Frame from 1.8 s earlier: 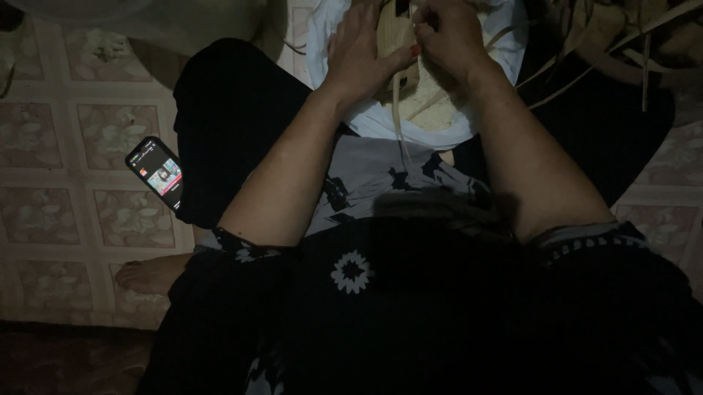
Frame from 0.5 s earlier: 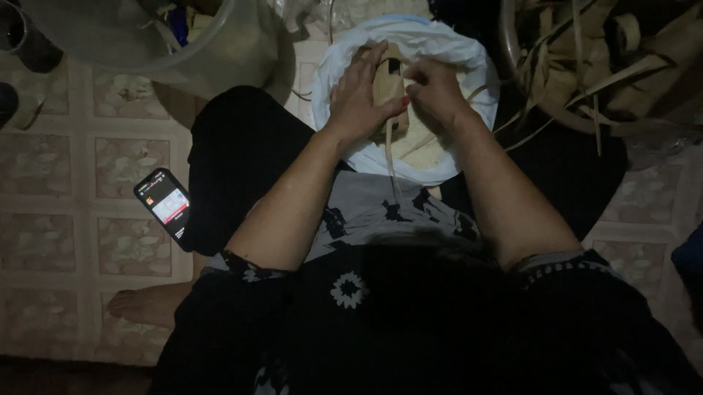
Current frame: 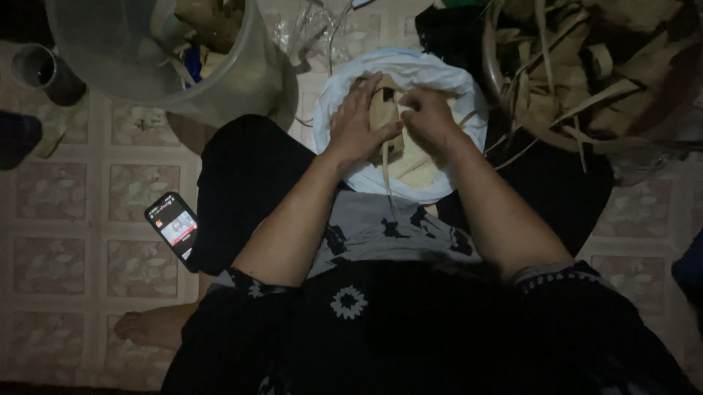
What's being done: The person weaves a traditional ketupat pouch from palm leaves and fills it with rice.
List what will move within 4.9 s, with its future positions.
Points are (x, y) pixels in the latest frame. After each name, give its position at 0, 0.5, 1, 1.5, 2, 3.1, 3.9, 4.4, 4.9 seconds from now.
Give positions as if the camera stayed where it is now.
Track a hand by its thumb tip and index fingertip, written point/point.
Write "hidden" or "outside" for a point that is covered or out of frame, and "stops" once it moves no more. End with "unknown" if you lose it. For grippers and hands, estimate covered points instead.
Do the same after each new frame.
right hand: (410, 118)/(402, 106) (406, 114)/(400, 102) (408, 107)/(402, 101) (402, 109)/(395, 104) (402, 107)/(398, 102) (408, 116)/(398, 103) (396, 117)/(394, 100) (409, 89)/(405, 73) (395, 102)/(394, 95)

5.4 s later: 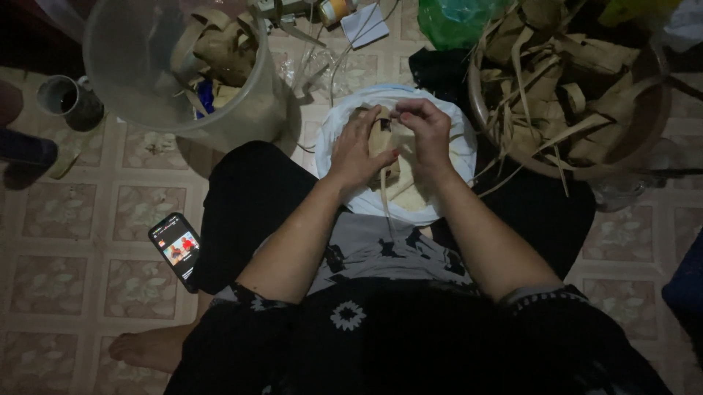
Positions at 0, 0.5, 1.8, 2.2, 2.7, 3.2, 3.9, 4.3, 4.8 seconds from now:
right hand: (402, 118)/(398, 105) (393, 132)/(392, 123) (392, 139)/(387, 132) (392, 140)/(388, 130) (389, 141)/(387, 130) (392, 143)/(388, 131) (390, 139)/(388, 128) (395, 138)/(390, 127) (385, 140)/(388, 131)

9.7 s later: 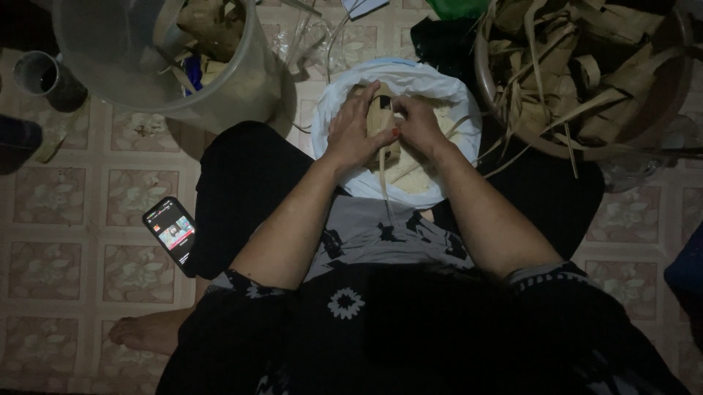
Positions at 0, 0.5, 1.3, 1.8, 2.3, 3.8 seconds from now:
left hand: (400, 128)/(379, 81) (399, 129)/(380, 82) (402, 128)/(378, 82) (395, 137)/(378, 86) (397, 141)/(378, 92) (396, 136)/(372, 94)

